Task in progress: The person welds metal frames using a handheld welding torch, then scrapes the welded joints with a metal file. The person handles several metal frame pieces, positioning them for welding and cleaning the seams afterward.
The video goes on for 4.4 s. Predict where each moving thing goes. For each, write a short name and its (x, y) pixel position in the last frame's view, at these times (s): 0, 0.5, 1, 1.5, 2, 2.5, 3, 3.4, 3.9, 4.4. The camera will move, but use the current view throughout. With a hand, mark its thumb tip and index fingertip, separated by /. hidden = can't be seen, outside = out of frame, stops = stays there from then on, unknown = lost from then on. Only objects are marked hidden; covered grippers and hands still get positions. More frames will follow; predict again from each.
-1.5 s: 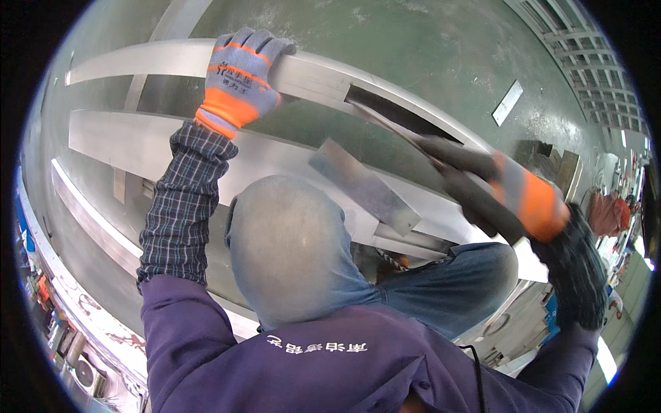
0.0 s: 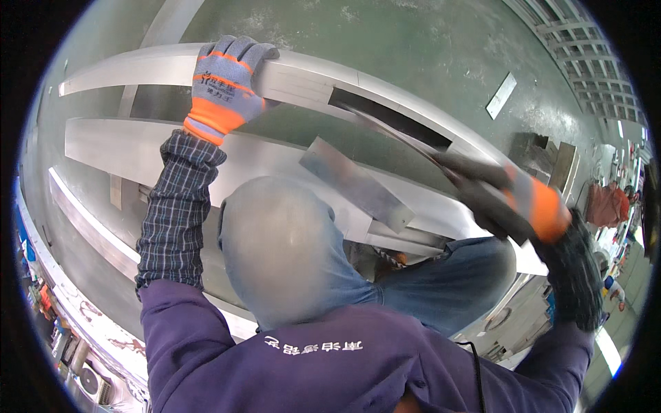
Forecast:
long flat metal file: (426, 157) (471, 180) (497, 206) (504, 205) (461, 164) (430, 145) (494, 215) (493, 215) (490, 212) (471, 183)
left hand: (273, 88)/(273, 51) (264, 91)/(267, 51) (261, 89)/(264, 51) (265, 89)/(269, 52) (267, 89)/(274, 51) (262, 96)/(266, 57) (255, 100)/(262, 59) (255, 99)/(261, 58) (253, 96)/(263, 56) (255, 93)/(267, 53)
right hand: (461, 183)/(435, 153) (515, 219)/(494, 190) (525, 248)/(509, 240) (524, 238)/(516, 237) (483, 183)/(472, 195) (434, 162)/(436, 176) (517, 252)/(497, 252) (511, 247)/(497, 252) (504, 238)/(492, 246) (479, 197)/(472, 214)

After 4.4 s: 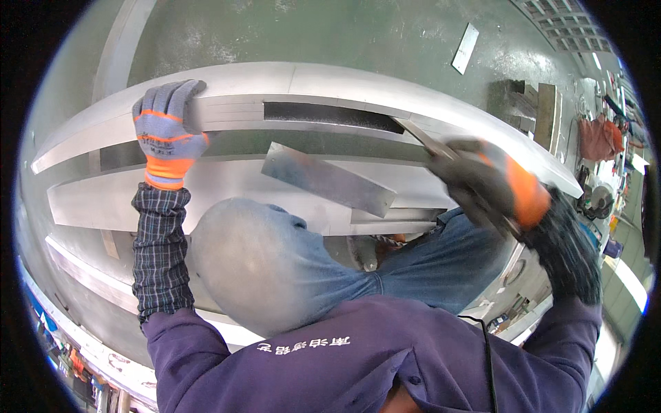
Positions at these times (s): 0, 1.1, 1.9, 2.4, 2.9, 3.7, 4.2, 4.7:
long flat metal file: (436, 150) (453, 182) (429, 177) (436, 189) (418, 176) (415, 180) (397, 168) (340, 135)
right hand: (447, 163)/(446, 181) (473, 217)/(469, 225) (449, 201)/(447, 210) (458, 227)/(447, 229) (432, 209)/(424, 212) (448, 221)/(438, 230) (413, 202)/(414, 208) (342, 146)/(350, 167)

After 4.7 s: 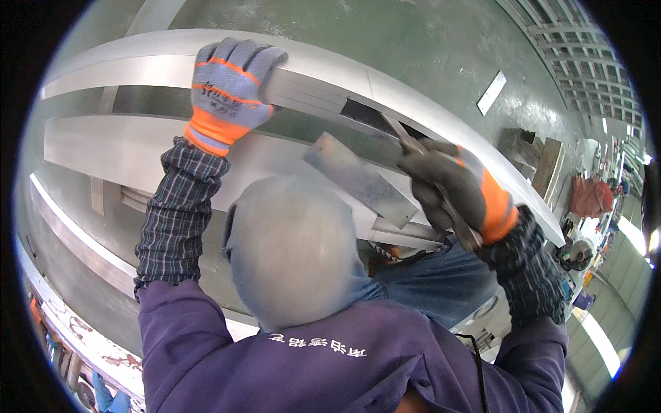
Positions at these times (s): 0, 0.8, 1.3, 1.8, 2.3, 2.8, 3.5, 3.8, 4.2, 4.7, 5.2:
long narrow aluminium tube with rectangular slot: (364, 97) (365, 97) (368, 95) (379, 70) (392, 61) stops
long flat metal file: (413, 148) (387, 139) (386, 135) (528, 198) (355, 160) (289, 182) (175, 174) (181, 155) (189, 188) stops
flat rectangular metal guide plate: (360, 180) (360, 180) (360, 180) (360, 180) (360, 180) (360, 180) (358, 166) (359, 173) (179, 261) (233, 395) (213, 271)
left hand: (262, 91)/(280, 53) (271, 92)/(280, 53) (276, 91)/(283, 52) (282, 58)/(284, 17) (256, 124)/(220, 92) (277, 226)/(274, 196) (179, 161)/(156, 162) (206, 164)/(175, 154) (193, 255)/(179, 233) (210, 404)/(230, 369) (198, 287)/(228, 240)
right hand: (417, 158)/(411, 177) (401, 170)/(391, 179) (386, 147)/(377, 156) (522, 286)/(515, 273) (380, 202)/(395, 176) (329, 220)/(340, 190) (345, 177)/(357, 138) (345, 169)/(347, 146) (307, 248)/(290, 228) (317, 205)/(326, 183) (314, 214)/(323, 194)

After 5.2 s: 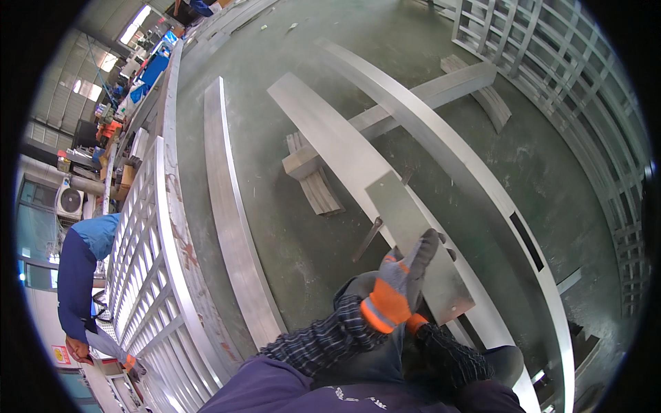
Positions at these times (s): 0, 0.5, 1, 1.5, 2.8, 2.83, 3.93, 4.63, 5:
flat rectangular metal guide plate: (418, 246) (414, 243) (307, 364) (158, 274) (123, 56) (129, 49) outside outside outside
black and red torch with hose: hidden (394, 278) (422, 324) outside outside hidden hidden (129, 17) (142, 31)
left hand: (427, 238)/(433, 240) (422, 236)/(419, 239) (314, 381)/(325, 364) (152, 279)/(172, 278) (126, 53)/(133, 54) (131, 48)/(137, 48) outside outside outside
right hand: (401, 306)/(415, 299) (401, 311)/(411, 304) (420, 343)/(428, 330) unknown

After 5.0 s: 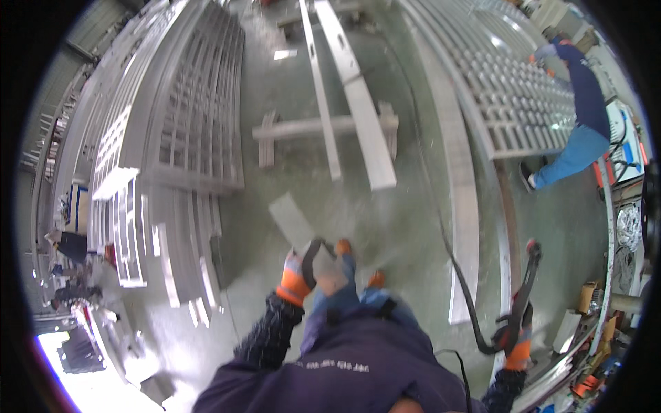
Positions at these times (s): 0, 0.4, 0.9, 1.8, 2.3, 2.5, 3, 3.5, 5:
flat rectangular metal guide plate: (308, 244) (331, 207) (311, 175) (325, 160) (321, 173) (328, 174) (329, 176) (330, 175) (312, 172)
black and red torch with hose: (523, 294) (387, 227) (329, 186) (357, 164) (350, 163) stops
left hand: (328, 262)/(325, 247) (344, 227)/(346, 216) (319, 188)/(323, 182) (329, 158)/(334, 161) (322, 169)/(331, 169) (330, 171)/(339, 170) (331, 172)/(340, 172) (331, 172)/(340, 172) (311, 169)/(313, 169)
right hand: (514, 314)/(522, 299) (393, 239)/(390, 235) (331, 188)/(325, 200) (362, 168)/(347, 170) (354, 159)/(346, 167) (349, 156)/(343, 164) stops

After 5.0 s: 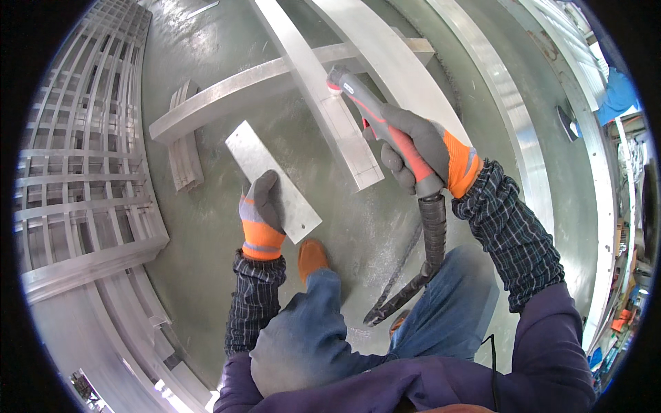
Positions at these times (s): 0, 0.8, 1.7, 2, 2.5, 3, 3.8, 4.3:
flat rectangular metal guide plate: (274, 182) (301, 131) (333, 139) (336, 139) stops
black and red torch with hose: (387, 126) (454, 172) (449, 175) (447, 171) (444, 170) (416, 135) (397, 125) (398, 125)
left hand: (270, 176)/(275, 174) (312, 122)/(298, 102) (328, 124)/(316, 126) (331, 124)/(320, 126) stops
right hand: (390, 109)/(376, 136) (477, 171)/(440, 184) (471, 173)/(439, 185) (468, 171)/(433, 185) (463, 168)/(429, 181) (427, 119)/(403, 144) (397, 106)/(384, 134) (396, 107)/(383, 134)

